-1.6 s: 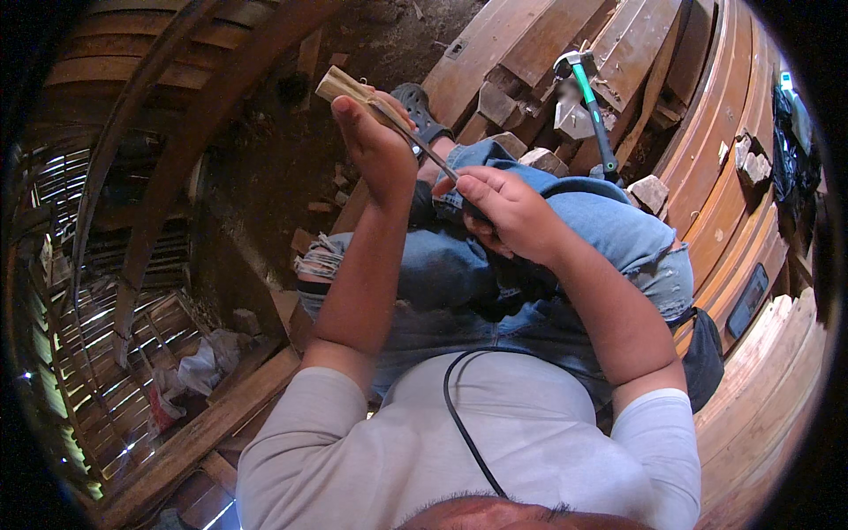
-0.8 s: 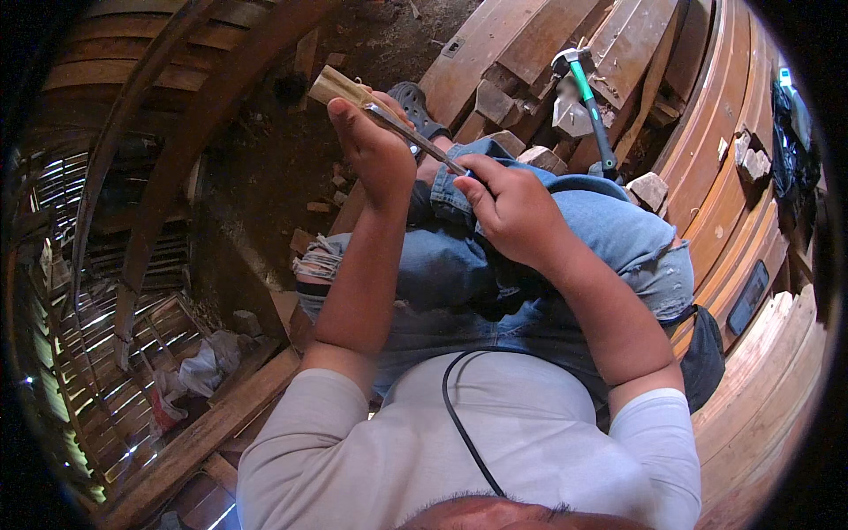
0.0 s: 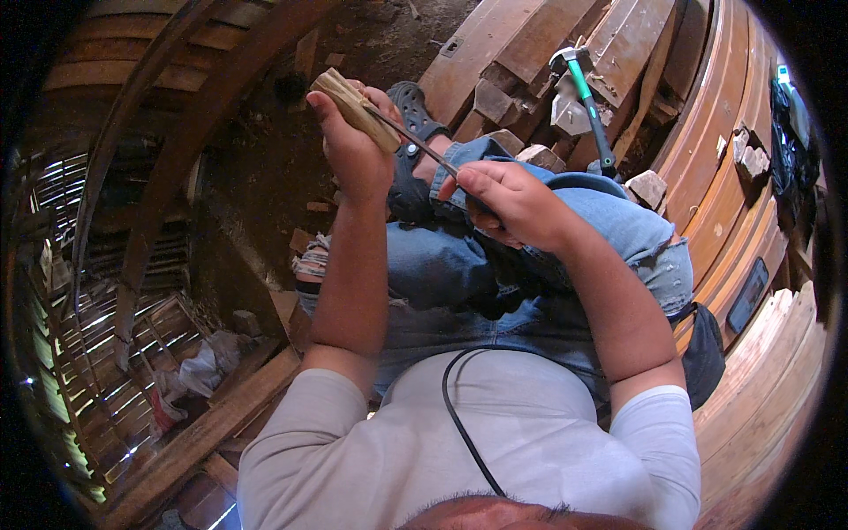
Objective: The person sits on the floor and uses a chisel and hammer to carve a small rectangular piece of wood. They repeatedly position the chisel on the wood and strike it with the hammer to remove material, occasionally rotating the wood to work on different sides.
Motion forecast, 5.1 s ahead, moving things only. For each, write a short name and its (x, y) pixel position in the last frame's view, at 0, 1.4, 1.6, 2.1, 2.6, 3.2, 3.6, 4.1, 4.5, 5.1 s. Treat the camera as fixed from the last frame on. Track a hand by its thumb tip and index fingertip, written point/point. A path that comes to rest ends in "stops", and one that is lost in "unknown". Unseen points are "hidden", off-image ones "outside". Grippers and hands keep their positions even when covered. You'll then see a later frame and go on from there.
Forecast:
small pale wood block: (355, 110) (357, 113) (354, 112) (352, 114) (348, 114) (348, 116) (348, 115) (354, 116) (343, 115) (372, 113)
blue-handled chisel: (441, 162) (440, 166) (441, 162) (440, 167) (439, 166) (440, 154) (438, 165) (443, 166) (436, 161) (506, 89)
left hand: (304, 96)/(363, 90) (301, 111)/(362, 93) (300, 116)/(362, 95) (294, 115)/(360, 94) (293, 119)/(357, 94) (292, 119)/(349, 93) (291, 115)/(352, 94) (298, 118)/(361, 96) (285, 126)/(357, 92) (321, 103)/(382, 94)
right hand: (461, 177)/(450, 203) (457, 181)/(453, 205) (456, 180)/(461, 183) (459, 184)/(452, 212) (452, 188)/(461, 183) (458, 177)/(465, 167) (460, 184)/(454, 205) (456, 185)/(459, 192) (451, 189)/(467, 169) (514, 122)/(516, 126)

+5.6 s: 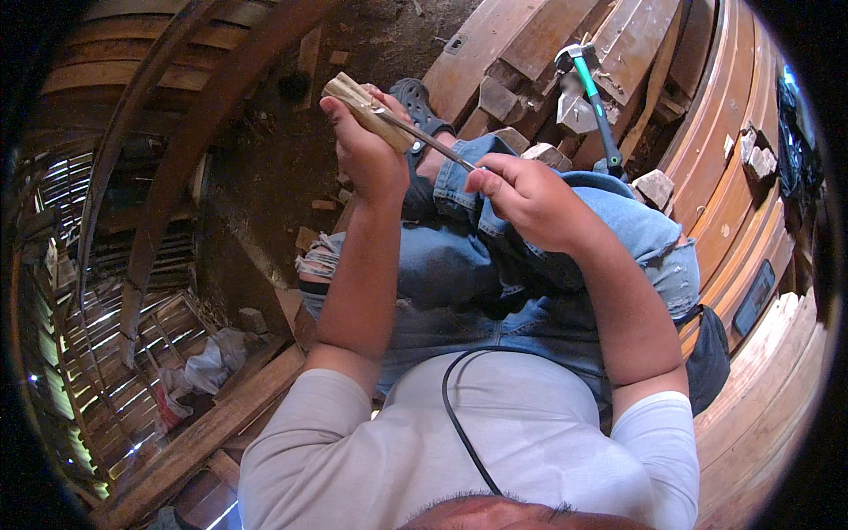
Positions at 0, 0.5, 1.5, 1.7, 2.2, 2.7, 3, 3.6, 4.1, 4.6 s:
small pale wood block: (368, 111) (370, 112) (436, 94) (469, 94) (515, 96) (535, 100) (533, 97) (530, 90) (533, 92) (530, 103)
blue-handled chisel: (458, 159) (463, 154) (486, 133) (522, 129) (556, 106) (563, 109) (566, 109) (582, 102) (569, 98) (557, 95)
left hand: (316, 103)/(373, 90) (314, 105)/(369, 91) (414, 76)/(444, 83) (452, 77)/(477, 89) (503, 80)/(527, 93) (520, 86)/(540, 97) (525, 99)/(518, 84) (532, 98)/(520, 83) (538, 103)/(529, 89) (540, 102)/(533, 87)
right hand: (478, 175)/(476, 188) (479, 171)/(485, 168) (506, 174)/(499, 137) (538, 165)/(525, 126) (558, 118)/(552, 108) (558, 113)/(557, 103) (554, 111)/(559, 102) (570, 99)/(574, 93) (556, 95)/(562, 92) (542, 89)/(551, 86)

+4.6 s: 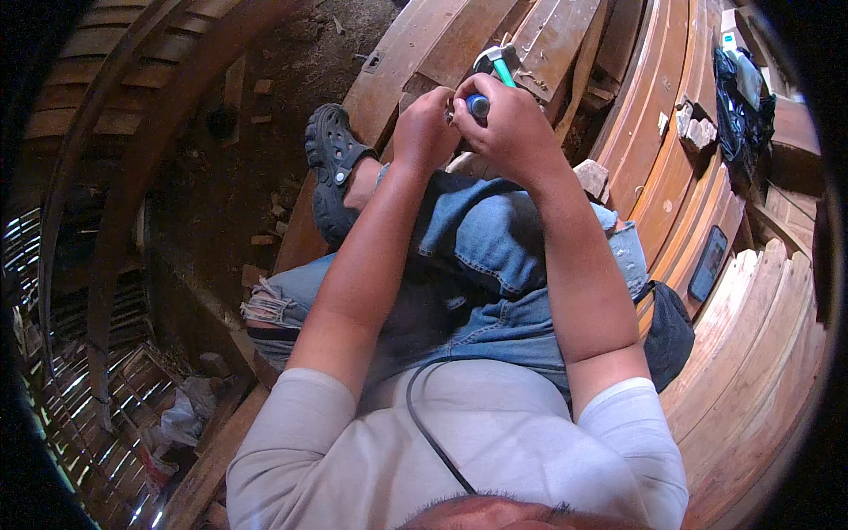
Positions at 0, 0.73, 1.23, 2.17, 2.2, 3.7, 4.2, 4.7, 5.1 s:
blue-handled chisel: (474, 106) (442, 97) (468, 87) (486, 83) (485, 81) (489, 78) (485, 73) (467, 80) (468, 102)
green-handled claw hammer: (506, 77) (506, 77) (523, 87) (586, 123) (602, 115) (578, 97) (606, 47) (511, 13) (498, 43)
left hand: (461, 112)/(453, 98) (460, 110)/(452, 101) (464, 97)/(456, 98) (466, 96)/(470, 93) (466, 95)/(470, 92) (474, 96)/(475, 92) (467, 93)/(473, 88) (466, 97)/(463, 91) (457, 97)/(448, 89)
right hand: (458, 103)/(468, 97) (441, 114)/(463, 70) (518, 115)/(538, 99) (595, 174)/(605, 172) (607, 174)/(615, 172) (579, 154)/(591, 145) (594, 132)/(613, 136) (465, 68)/(509, 58) (480, 84)/(494, 82)

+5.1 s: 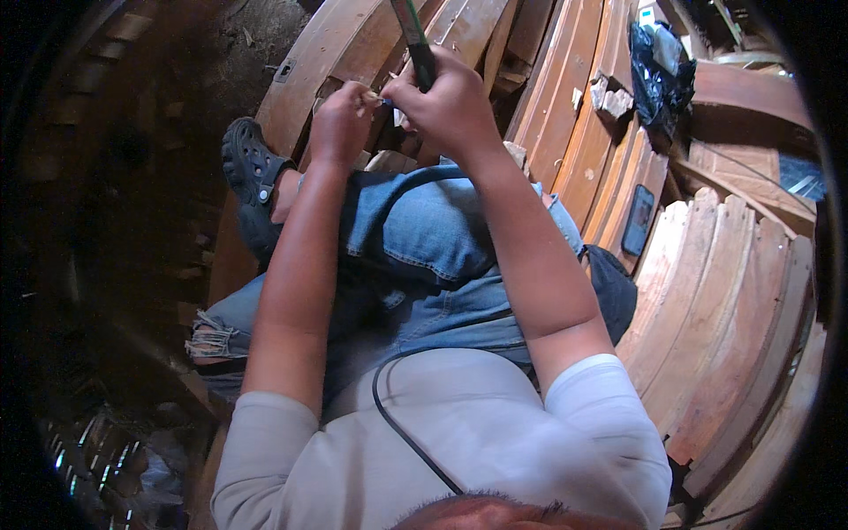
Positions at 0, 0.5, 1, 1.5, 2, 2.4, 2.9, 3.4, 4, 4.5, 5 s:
small pale wood block: (371, 99) (359, 98) (370, 90) (363, 97) (361, 103) (356, 95) (357, 96) (367, 91) (381, 85) (378, 83) (375, 81)
blue-handled chisel: (386, 101) (406, 92) (428, 83) (437, 59) (402, 71) (402, 74) (392, 78) (382, 57) (400, 76) (406, 69) (399, 69)
green-handled claw hammer: (415, 40) (435, 44) (497, 41) (485, 43) (439, 40) (434, 46) (416, 45) (419, 34) (519, 85) (600, 69) (567, 49)
left hand: (372, 98)/(361, 91) (361, 106)/(347, 91) (365, 105)/(357, 89) (361, 107)/(356, 87) (361, 113)/(364, 88) (355, 104)/(354, 77) (358, 103)/(353, 84) (372, 97)/(371, 90) (387, 93)/(384, 90) (388, 93)/(386, 95) (386, 90)/(384, 87)
right hand: (396, 82)/(409, 78) (405, 98)/(422, 90) (455, 57)/(473, 64) (433, 58)/(452, 54) (398, 80)/(414, 66) (395, 88)/(412, 63) (388, 94)/(400, 64) (393, 61)/(401, 38) (537, 124)/(547, 119) (540, 116)/(548, 124) (549, 101)/(550, 118)

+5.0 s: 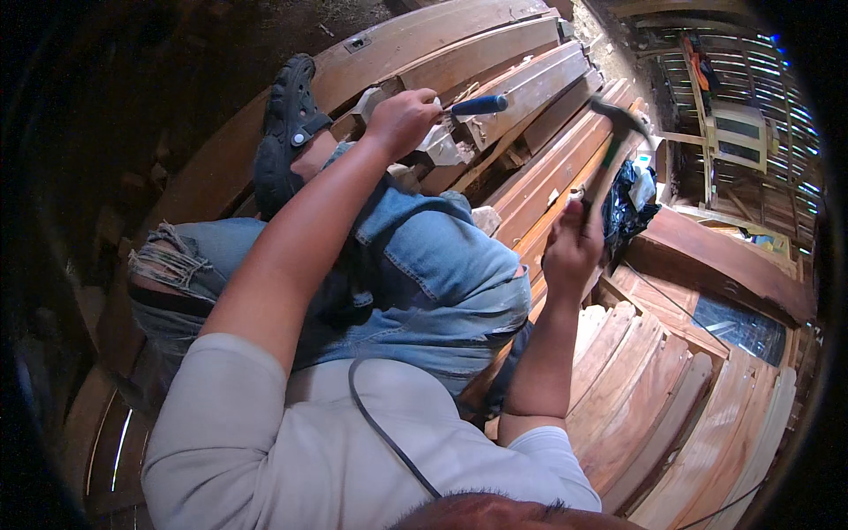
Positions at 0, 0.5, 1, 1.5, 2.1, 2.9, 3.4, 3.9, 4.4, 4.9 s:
small pale wood block: (435, 105) (440, 106) (439, 105) (436, 104) hidden hidden hidden (422, 104) (387, 115) (334, 114)
blue-handled chisel: (460, 109) (462, 115) (463, 112) (464, 106) (485, 102) (464, 106) (452, 108) (473, 98) (512, 114) (473, 98)
green-handled claw hammer: (603, 175) (546, 174) (600, 175) (531, 77) (512, 109) (557, 151) (562, 152) (502, 84) (544, 120) (493, 101)
left hand: (439, 118)/(438, 114) (438, 121)/(437, 115) (439, 122)/(435, 120) (433, 116)/(435, 112) (436, 119)/(449, 99) (446, 116)/(447, 110) (433, 111)/(440, 105) (414, 105)/(425, 94) (378, 124)/(375, 108) (334, 135)/(344, 116)
right hand: (572, 201)/(562, 212) (549, 199)/(547, 212) (549, 199)/(546, 213) (476, 105)/(504, 101) (489, 94)/(498, 100) (548, 180)/(548, 187) (544, 175)/(534, 192) (461, 101)/(482, 104) (528, 103)/(524, 108) (454, 146)/(464, 117)

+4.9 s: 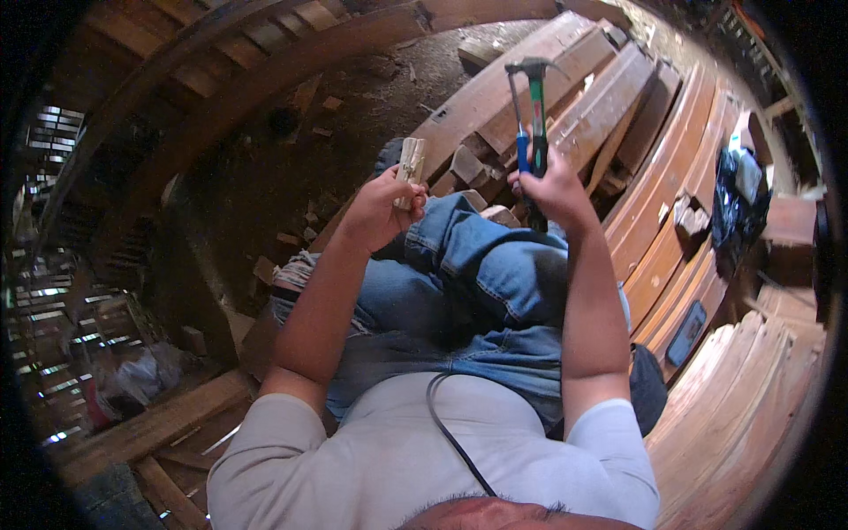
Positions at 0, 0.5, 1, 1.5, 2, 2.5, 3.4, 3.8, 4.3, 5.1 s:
small pale wood block: (411, 170) (388, 158) (393, 167) (383, 158) (366, 160) (364, 160) (379, 169) stops
blue-handled chisel: (521, 129) (449, 230) (459, 228) (455, 230) (444, 231) (432, 246) (445, 246) (449, 243) (456, 235) (458, 228)
green-handled claw hammer: (538, 126) (506, 219) (515, 216) (508, 206) (506, 212) (478, 237) (495, 233) (496, 228) (508, 216) (513, 204)
left hand: (412, 184)/(422, 170) (389, 169)/(399, 148) (399, 174)/(394, 154) (402, 173)/(404, 160) (388, 176)/(382, 160) (383, 178)/(376, 161) (399, 186)/(390, 166) (401, 191)/(391, 169) (408, 194)/(399, 174) (408, 191)/(400, 171)
right hand: (517, 175)/(523, 148) (469, 272)/(482, 261) (478, 267)/(490, 253) (470, 261)/(484, 253) (457, 265)/(475, 258) (440, 271)/(465, 263) (456, 264)/(476, 259) (459, 264)/(479, 258) (467, 256)/(485, 250) (469, 253)/(486, 244)

